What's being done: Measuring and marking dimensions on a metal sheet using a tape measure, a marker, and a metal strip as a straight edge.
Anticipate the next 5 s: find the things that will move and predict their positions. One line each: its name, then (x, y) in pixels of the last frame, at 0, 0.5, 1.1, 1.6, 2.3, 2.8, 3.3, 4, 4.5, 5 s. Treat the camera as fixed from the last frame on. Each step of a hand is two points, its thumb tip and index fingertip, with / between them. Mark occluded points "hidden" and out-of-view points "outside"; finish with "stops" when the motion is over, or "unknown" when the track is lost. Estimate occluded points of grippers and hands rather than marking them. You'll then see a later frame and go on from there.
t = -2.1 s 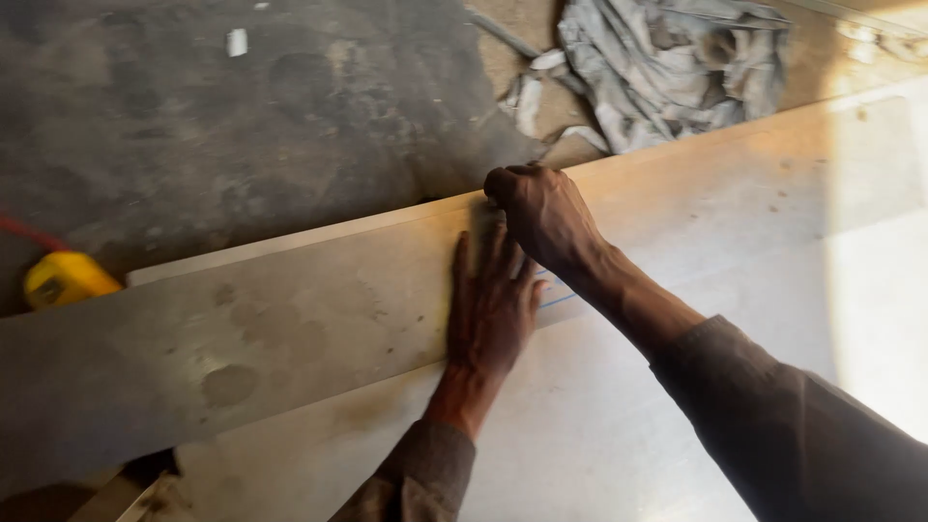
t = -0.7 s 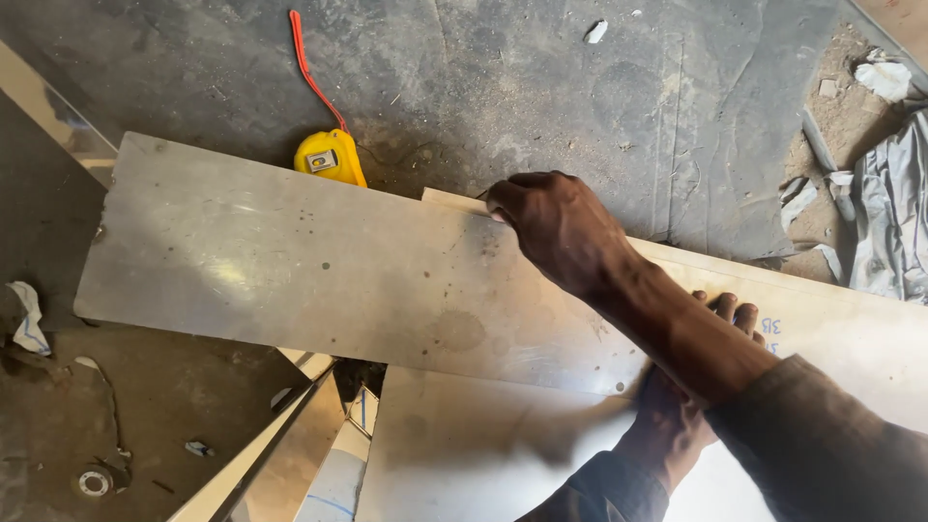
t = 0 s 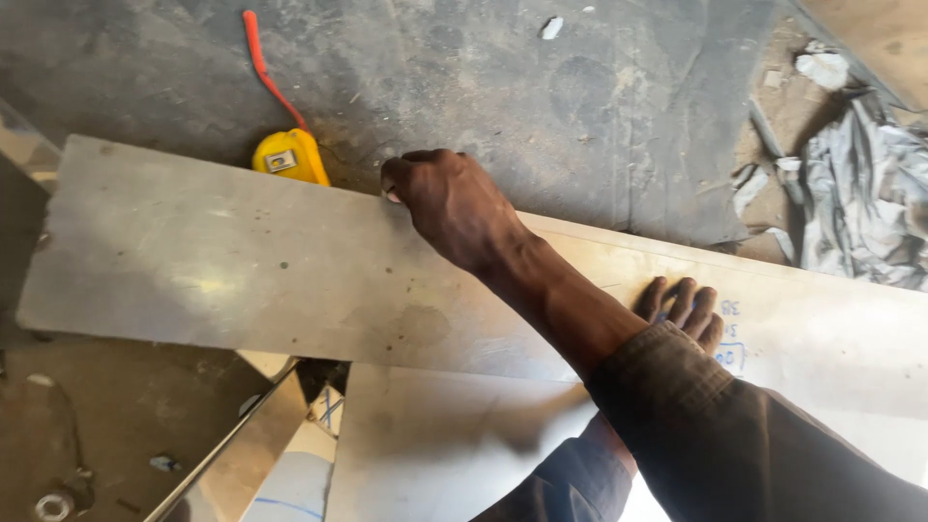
long metal strip with blue writing: (568, 304) (568, 304) (568, 304) (568, 304) (568, 304) (568, 304) (563, 299) (634, 362) outside outside
small metal scriber: (387, 191) (624, 241) (770, 274) (911, 302) hidden hidden hidden hidden hidden hidden
left hand: (708, 358)/(717, 329) (701, 344)/(722, 318) (719, 359)/(723, 324) (718, 360)/(731, 323) (710, 356)/(708, 328) (718, 376)/(724, 361) (575, 287)/(575, 240) (748, 330)/(696, 325) outside outside
right hand: (400, 183)/(391, 192) (637, 244)/(627, 243) (782, 283)/(773, 281) (927, 300)/(908, 299) (668, 250)/(643, 238) (795, 370)/(781, 348) (721, 481)/(702, 453) (803, 513)/(764, 468) outside outside

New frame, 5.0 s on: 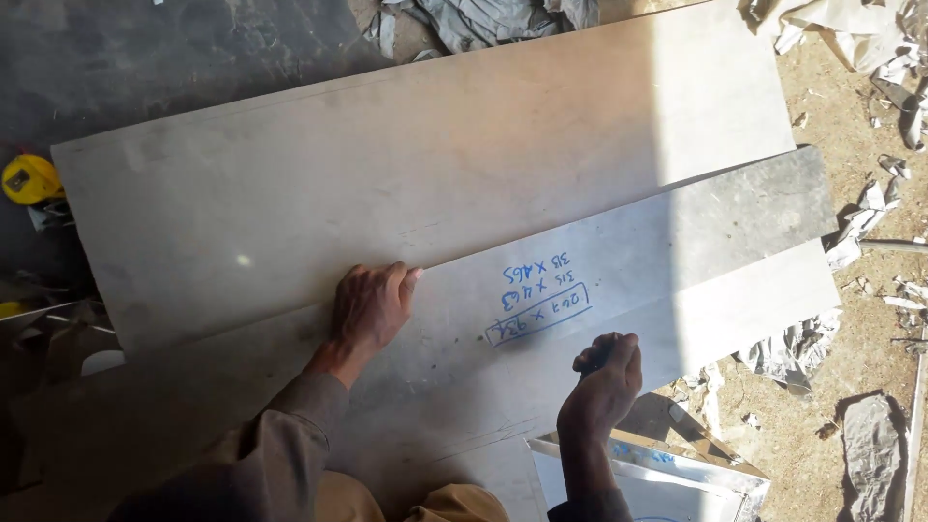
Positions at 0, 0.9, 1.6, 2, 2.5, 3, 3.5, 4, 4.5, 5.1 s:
long metal strip with blue writing: (442, 322) (427, 331) (407, 377) (416, 393) (421, 390) (424, 408) (431, 400) stops
small metal scriber: hidden hidden (506, 331) (531, 337) (543, 360) (555, 384) (563, 340) stops
left hand: (416, 273)/(397, 296) (360, 331)/(362, 292) (225, 453)/(185, 432) (267, 446)/(196, 442) (258, 448)/(201, 443) (266, 458)/(212, 448) (273, 458)/(221, 450) (275, 453)/(221, 447) (266, 455)/(213, 449) (247, 460)/(196, 455)
right hand: (631, 339)/(597, 344) (492, 295)/(522, 293) (483, 346)/(512, 339) (506, 338)/(533, 323) (512, 356)/(552, 347) (517, 390)/(558, 383) (527, 340)/(561, 338) (528, 336)/(565, 334) (526, 332)/(566, 328) (527, 335)/(568, 338)

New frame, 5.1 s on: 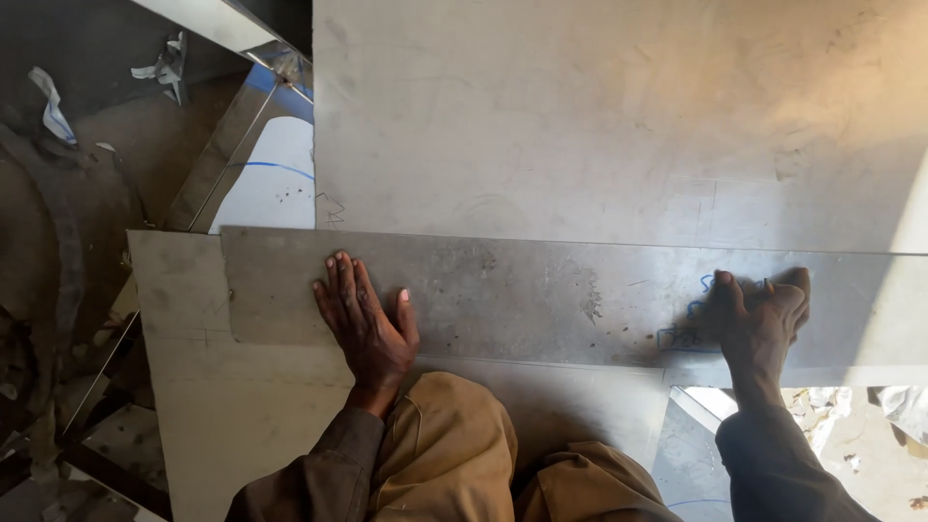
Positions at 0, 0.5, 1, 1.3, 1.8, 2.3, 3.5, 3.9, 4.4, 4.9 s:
small metal scriber: (768, 289) (771, 290) (771, 288) (771, 286) (771, 284) (772, 282) (765, 283) (768, 282) (795, 290) (361, 214)
left hand: (403, 289)/(357, 262) (405, 287)/(362, 252) (407, 291)/(365, 254) (420, 288)/(368, 248) (435, 285)/(374, 246) (434, 284)/(376, 244) (422, 282)/(368, 244) (412, 284)/(362, 247) (409, 287)/(360, 248) (402, 285)/(353, 249)
right hand: (722, 277)/(763, 298) (725, 273)/(766, 297) (733, 280)/(770, 302) (734, 273)/(761, 292) (738, 271)/(763, 283) (738, 269)/(761, 282) (731, 270)/(753, 283) (727, 270)/(758, 288) (744, 274)/(806, 283) (365, 211)/(350, 205)

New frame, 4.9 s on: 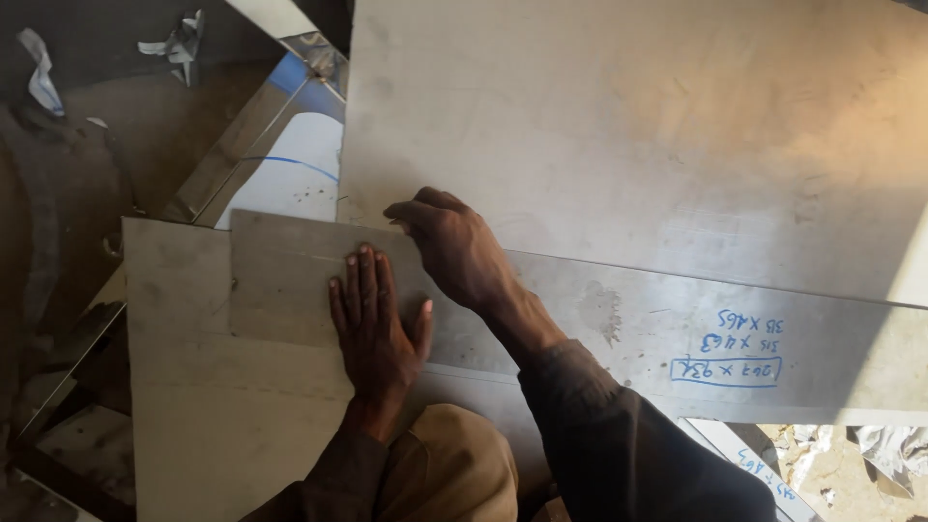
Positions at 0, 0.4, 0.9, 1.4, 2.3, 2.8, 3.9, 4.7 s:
small metal scriber: (397, 223) hidden hidden hidden hidden hidden (780, 277) (779, 283)
left hand: (428, 299)/(381, 257) (425, 296)/(379, 255) (415, 327)/(392, 291) (425, 304)/(388, 266) (445, 297)/(391, 255) (472, 302)/(415, 259) (459, 302)/(418, 261) (455, 302)/(411, 259)
right hand: (404, 221)/(386, 213) (371, 223)/(369, 224) (335, 232)/(340, 232) (353, 225)/(346, 237) (611, 259)/(617, 282) (670, 269)/(671, 283) (789, 314)/(780, 279) (775, 301)/(777, 289)

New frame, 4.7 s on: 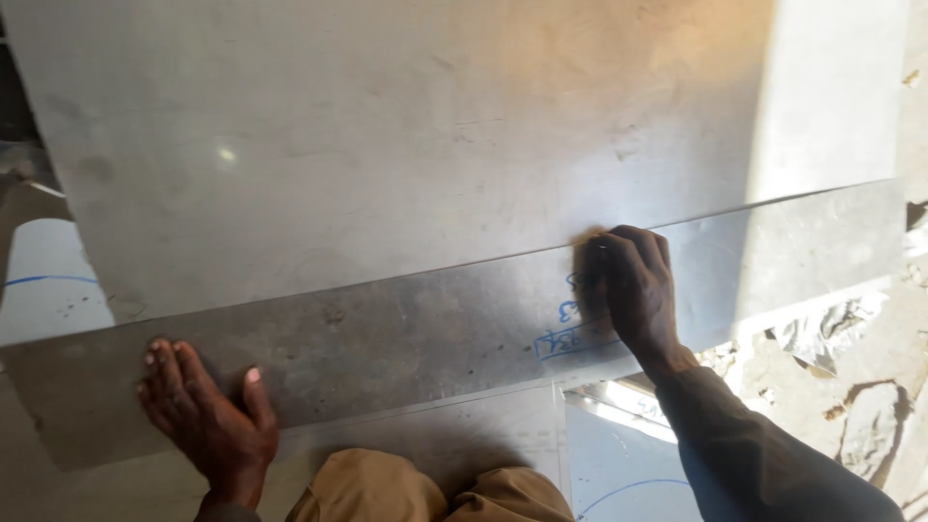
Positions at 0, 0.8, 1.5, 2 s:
left hand: (251, 371)/(180, 345) (267, 367)/(198, 339) (255, 353)/(199, 339) (506, 374)/(494, 305)
right hand: (601, 256)/(597, 244) (618, 244)/(612, 231) (583, 269)/(583, 254) (586, 272)/(583, 250)

